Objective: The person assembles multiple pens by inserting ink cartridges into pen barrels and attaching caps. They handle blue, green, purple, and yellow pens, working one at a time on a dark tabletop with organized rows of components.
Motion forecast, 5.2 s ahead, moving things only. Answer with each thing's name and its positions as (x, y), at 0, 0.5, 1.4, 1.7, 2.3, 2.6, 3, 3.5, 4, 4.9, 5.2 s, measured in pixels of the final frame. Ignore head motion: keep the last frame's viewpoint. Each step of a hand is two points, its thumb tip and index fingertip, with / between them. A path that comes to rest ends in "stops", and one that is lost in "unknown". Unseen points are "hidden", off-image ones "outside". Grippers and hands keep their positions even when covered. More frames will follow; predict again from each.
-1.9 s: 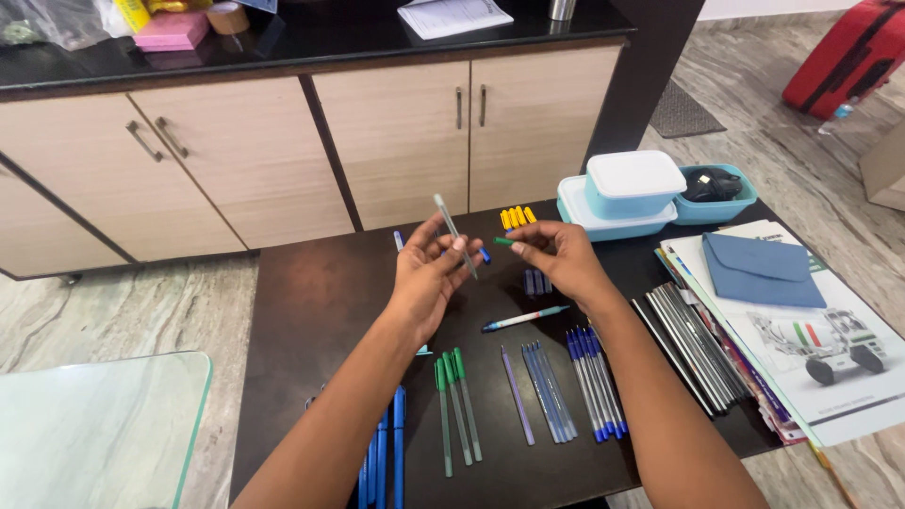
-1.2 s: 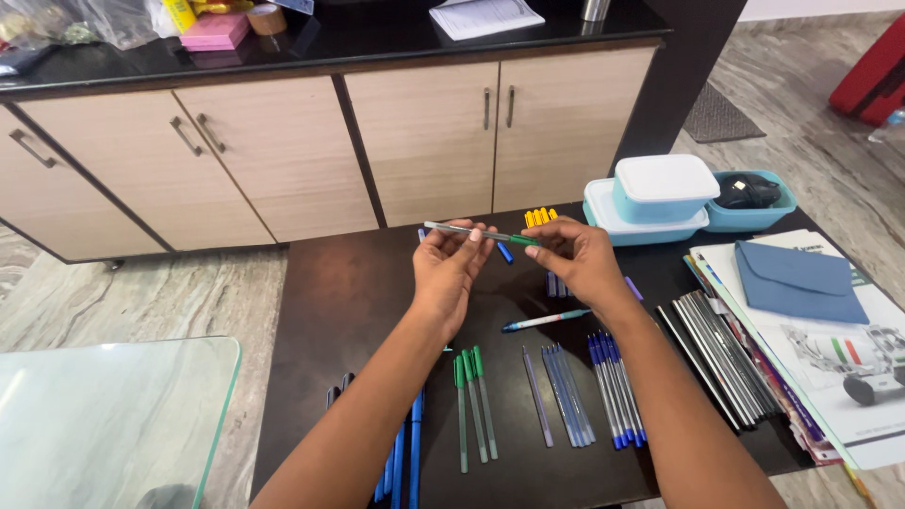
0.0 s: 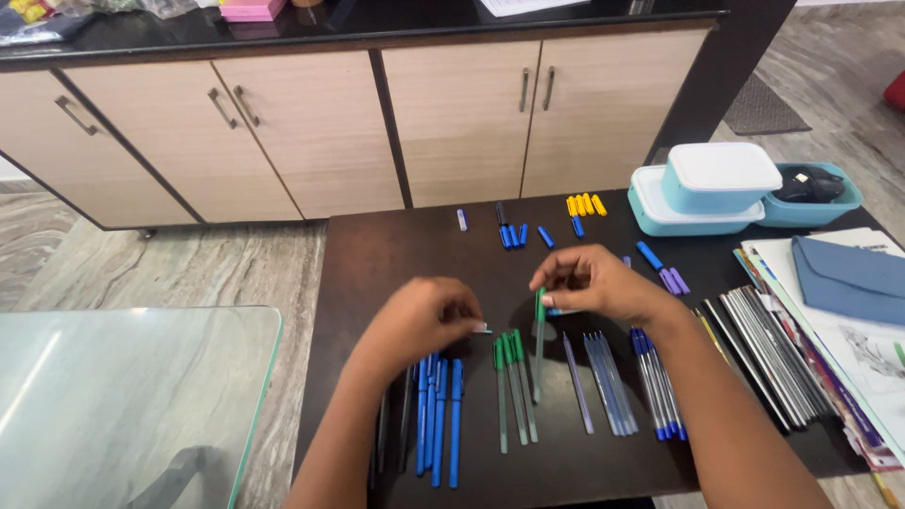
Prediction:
translucent green pen barrel: (539, 356) (539, 390) (536, 403) stops
green pen cap: (540, 304) (532, 341) (529, 352) stops
translucent purple pen barrel: (578, 383) (578, 383) (578, 383) (578, 383) (578, 383) (578, 383) (578, 383) (578, 383) (578, 383) (537, 345) (536, 259)
left hand: (480, 328)/(475, 317) (493, 364)/(492, 346) (498, 366)/(492, 345) (505, 354)/(505, 324) (481, 332)/(484, 309) (467, 338)/(468, 320) (462, 316)/(450, 305) (469, 312)/(455, 303) (473, 308)/(463, 304) (504, 268)/(498, 260) (497, 250)/(497, 224)
right hand: (545, 306)/(535, 293) (531, 339)/(522, 325) (529, 347)/(520, 333) (534, 315)/(531, 305) (551, 270)/(549, 263) (577, 239)/(575, 234) (601, 220)/(602, 214) (707, 243)/(706, 235) (552, 387)/(573, 373) (545, 371)/(552, 358) (537, 284)/(545, 274)

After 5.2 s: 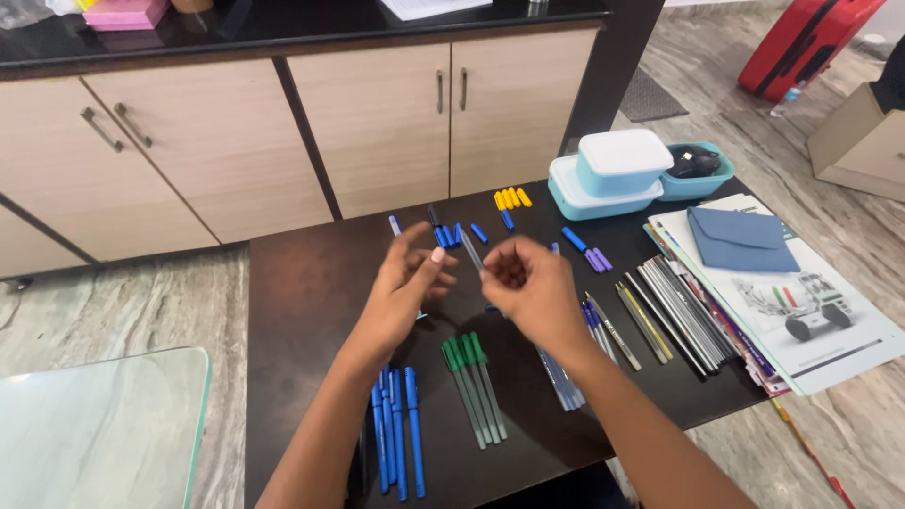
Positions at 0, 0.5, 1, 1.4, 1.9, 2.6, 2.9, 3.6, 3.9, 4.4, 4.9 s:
translucent purple pen barrel: (475, 257) (420, 252) (420, 265) (432, 266) (431, 270) (503, 312) (521, 352) (517, 394) stops
purple pen cap: (604, 259) (604, 259) (602, 245) (483, 236) (471, 257) (500, 267) (502, 311) (487, 351) stops
left hand: (436, 253)/(432, 228) (429, 254)/(441, 262) (434, 271)/(437, 260) (434, 281)/(441, 253) (436, 278)/(437, 262) (473, 305)/(465, 299) (451, 279)/(442, 275) (444, 279)/(438, 276) (425, 268)/(420, 269) (415, 267)/(410, 270) (426, 273)/(418, 275)
right hand: (479, 281)/(485, 271) (604, 247)/(605, 237) (601, 259)/(605, 240) (482, 248)/(479, 232) (474, 261)/(463, 251) (494, 258)/(485, 243) (487, 306)/(482, 302) (486, 310)/(501, 313) (489, 302)/(504, 306) (539, 288)/(553, 288) (550, 351)/(569, 350)

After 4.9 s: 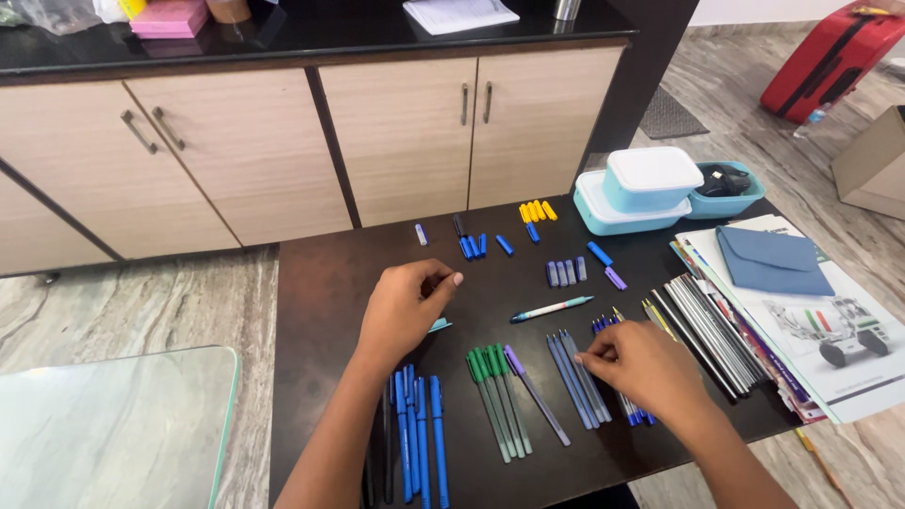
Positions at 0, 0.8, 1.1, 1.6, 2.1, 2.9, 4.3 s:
translucent blue pen barrel: (588, 376) (516, 292) (483, 261) (475, 263) (480, 263) (494, 273) (587, 325)
blue pen cap: (533, 232) (533, 232) (533, 232) (532, 231) (536, 233) (525, 251) (554, 283)
left hand: (460, 278)/(451, 280) (495, 293)/(495, 281) (478, 285)/(481, 276) (472, 282)/(474, 276) (474, 281)/(476, 278) (481, 285)/(485, 277) (529, 340)/(519, 328)
right hand: (579, 360)/(598, 361) (520, 277)/(521, 280) (503, 264)/(495, 258) (529, 240)/(536, 233) (538, 242)/(534, 225) (534, 254)/(533, 238) (547, 278)/(541, 269)

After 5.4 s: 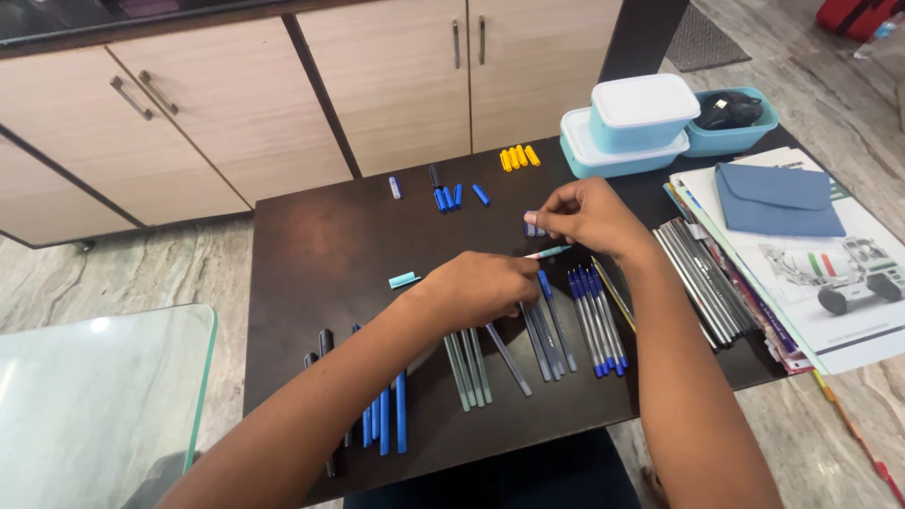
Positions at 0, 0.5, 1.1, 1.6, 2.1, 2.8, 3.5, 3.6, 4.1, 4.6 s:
translucent blue pen barrel: (536, 344) (537, 337) (421, 232) (468, 201) (511, 173) (513, 188) (512, 193) (512, 190) (512, 201) (519, 266)
blue pen cap: (481, 194) (481, 194) (481, 194) (486, 201) (545, 173) (540, 176) (535, 185) (534, 185) (535, 182) (523, 212)
left hand: (512, 317)/(524, 307) (510, 315)/(514, 305) (457, 172)/(457, 179) (477, 200)/(483, 185) (540, 187)/(537, 178) (504, 200)/(515, 178) (499, 200)/(507, 183) (504, 200)/(511, 183) (508, 207)/(515, 185) (529, 228)/(513, 184)
right hand: (529, 222)/(539, 228) (526, 210)/(537, 220) (528, 199)/(535, 207) (532, 196)/(537, 203) (547, 177)/(541, 171) (546, 179)/(547, 168) (545, 181)/(534, 176) (542, 183)/(530, 179) (538, 183)/(545, 170) (527, 200)/(526, 192)

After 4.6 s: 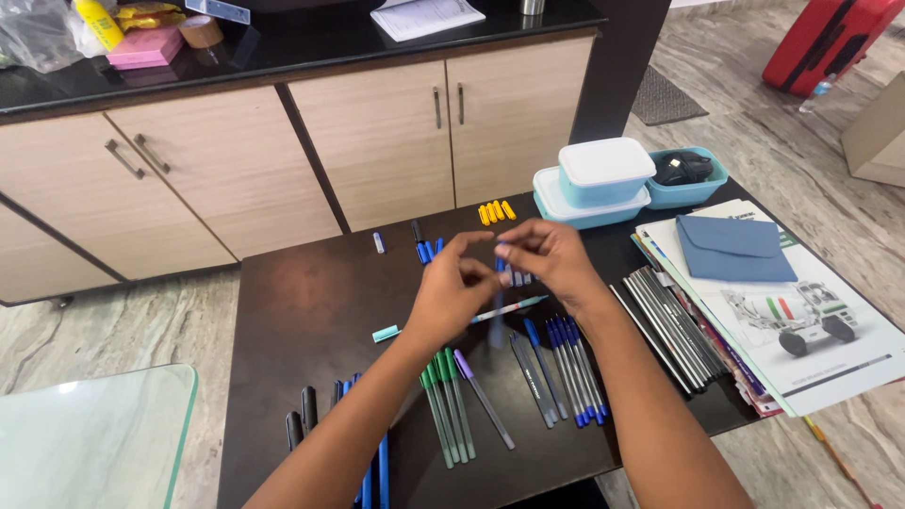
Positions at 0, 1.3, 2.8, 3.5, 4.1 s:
translucent blue pen barrel: (498, 314) (534, 379) stops
blue pen cap: (501, 262) (515, 332) stops
translucent blue pen barrel: (530, 383) (507, 353) hidden (384, 278) (399, 286)
blue pen cap: (440, 246) (440, 246) (433, 254) (431, 268) (418, 276)
left hand: (504, 278)/(488, 237) (508, 351)/(510, 341) (360, 234)/(366, 244) (392, 289)/(380, 278) (404, 294)/(399, 281)
right hand: (502, 252)/(501, 244) (530, 217)/(521, 235) (456, 257)/(441, 246) (461, 275)/(453, 265) (456, 278)/(448, 269)

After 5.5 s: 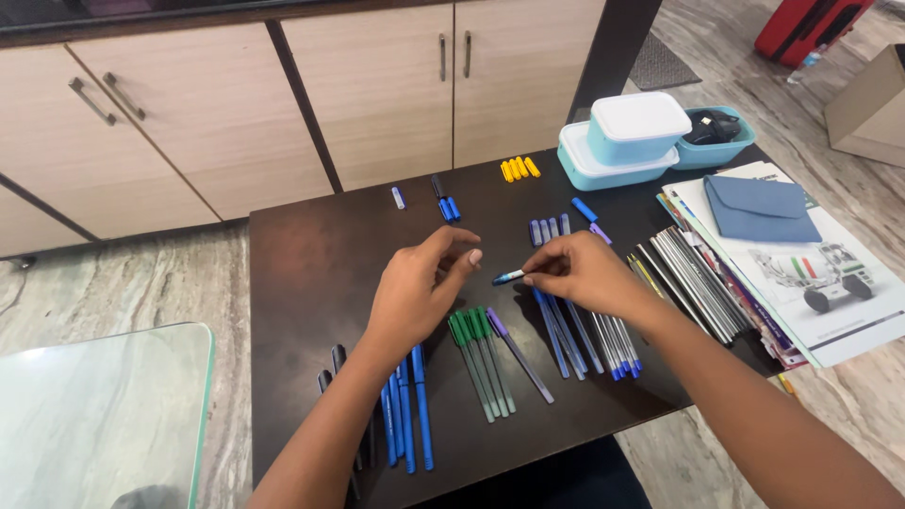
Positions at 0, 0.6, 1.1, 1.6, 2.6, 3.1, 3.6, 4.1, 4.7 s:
blue pen cap: (539, 296) (513, 302) stops
translucent blue pen barrel: (566, 341) (566, 341) (566, 341) (532, 334) (385, 215) (389, 218) (423, 219) (444, 217) (502, 245)
blue pen cap: (454, 208) (454, 208) (454, 208) (454, 208) (454, 208) (471, 238) (489, 218) (476, 228) (506, 216)
left hand: (478, 257)/(472, 241) (470, 263)/(467, 248) (467, 262)/(462, 248) (444, 246)/(442, 238) (404, 217)/(415, 217) (408, 224)/(417, 223) (430, 239)/(431, 233) (450, 249)/(449, 238) (497, 275)/(490, 267)
right hand: (529, 283)/(526, 274) (557, 327)/(562, 314) (539, 329)/(561, 330) (536, 326)/(556, 327) (485, 219)/(475, 219) (479, 245)/(477, 232) (502, 226)/(491, 219) (492, 230)/(482, 225) (505, 204)/(501, 189)

